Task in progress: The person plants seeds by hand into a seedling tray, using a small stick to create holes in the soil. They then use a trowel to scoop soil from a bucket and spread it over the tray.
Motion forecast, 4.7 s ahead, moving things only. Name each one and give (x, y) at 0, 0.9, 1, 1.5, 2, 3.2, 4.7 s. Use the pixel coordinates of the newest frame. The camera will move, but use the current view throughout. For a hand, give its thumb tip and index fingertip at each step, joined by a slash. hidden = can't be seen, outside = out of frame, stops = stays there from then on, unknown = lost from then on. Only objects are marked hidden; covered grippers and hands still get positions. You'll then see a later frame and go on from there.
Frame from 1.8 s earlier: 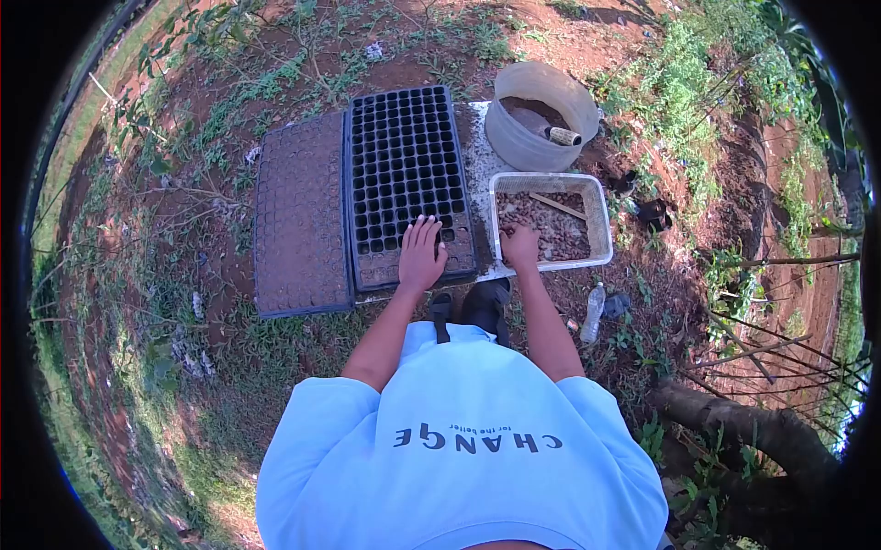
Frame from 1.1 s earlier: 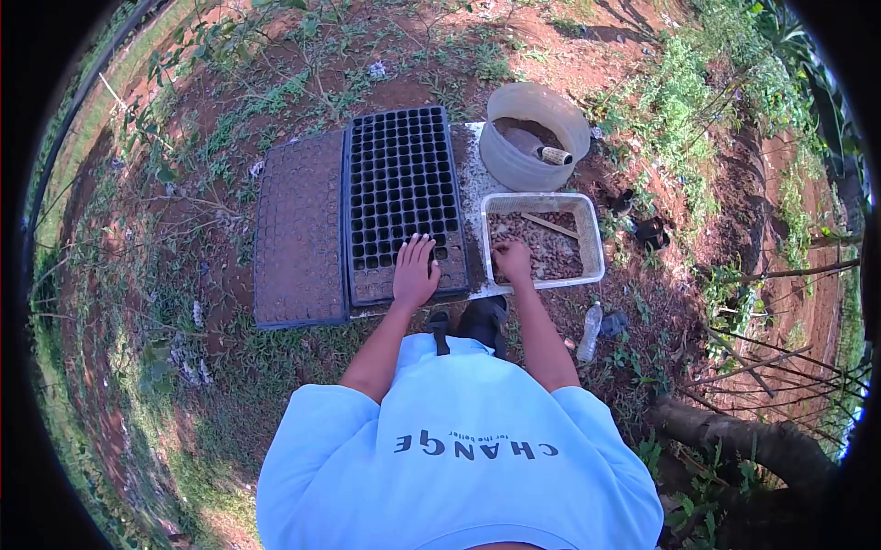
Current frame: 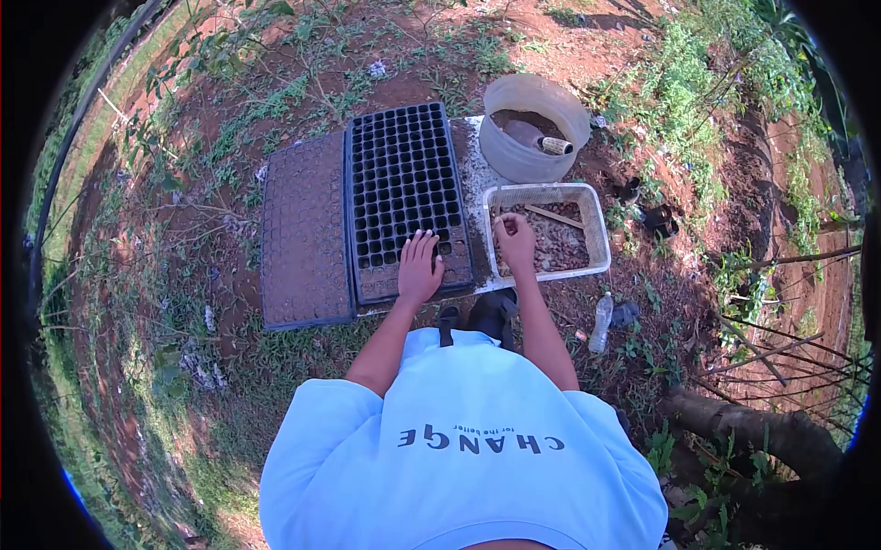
small thin wooden stick: (501, 228) (446, 257) (445, 257) (444, 245) (448, 241) (458, 237) (466, 234)
right hand: (495, 221)/(498, 222) (462, 261)/(460, 255) (462, 255)/(461, 250) (461, 250)/(461, 244) (461, 252)/(461, 245) (466, 250)/(464, 238) (470, 244)/(473, 229)

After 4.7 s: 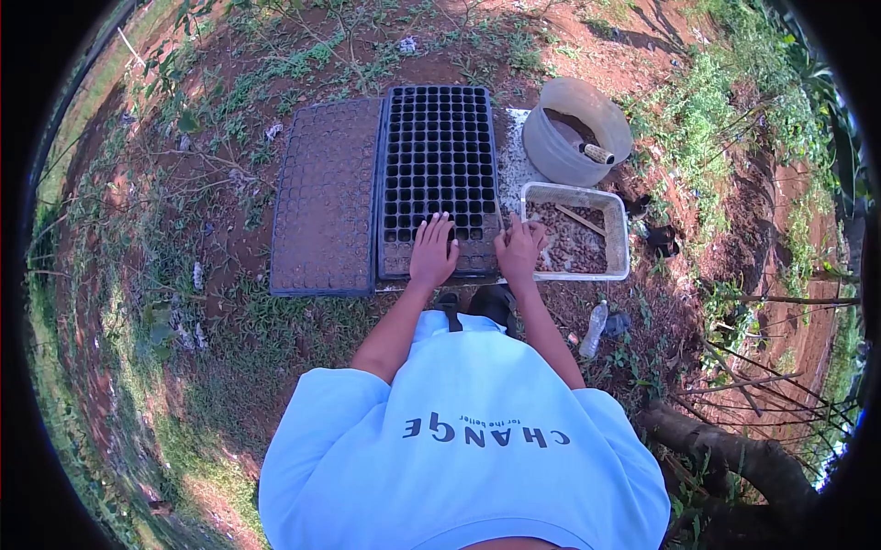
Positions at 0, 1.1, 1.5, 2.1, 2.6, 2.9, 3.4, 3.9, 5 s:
right hand: (504, 234)/(508, 219) (508, 229)/(514, 223) (503, 238)/(507, 232) (500, 242)/(500, 237) (501, 242)/(499, 236) (500, 242)/(497, 235) (503, 238)/(501, 229) stops

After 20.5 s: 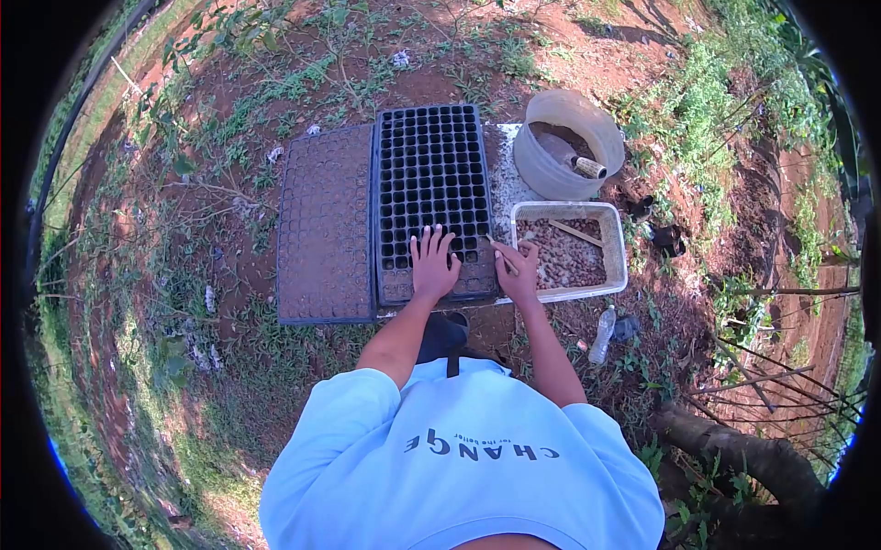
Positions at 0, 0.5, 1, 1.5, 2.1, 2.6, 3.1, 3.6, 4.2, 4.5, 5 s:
small thin wooden stick: (502, 254) (502, 255) (502, 256) (503, 256) (502, 257) (529, 257) (534, 271) (548, 277) (561, 254) stops
right hand: (499, 254)/(494, 245) (499, 255)/(494, 247) (498, 255)/(493, 247) (498, 255)/(493, 247) (499, 256)/(494, 248) (529, 249)/(524, 244) (528, 269)/(536, 257) (534, 278)/(556, 261) (546, 276)/(561, 252) (568, 273)/(580, 254) (575, 274)/(594, 260)

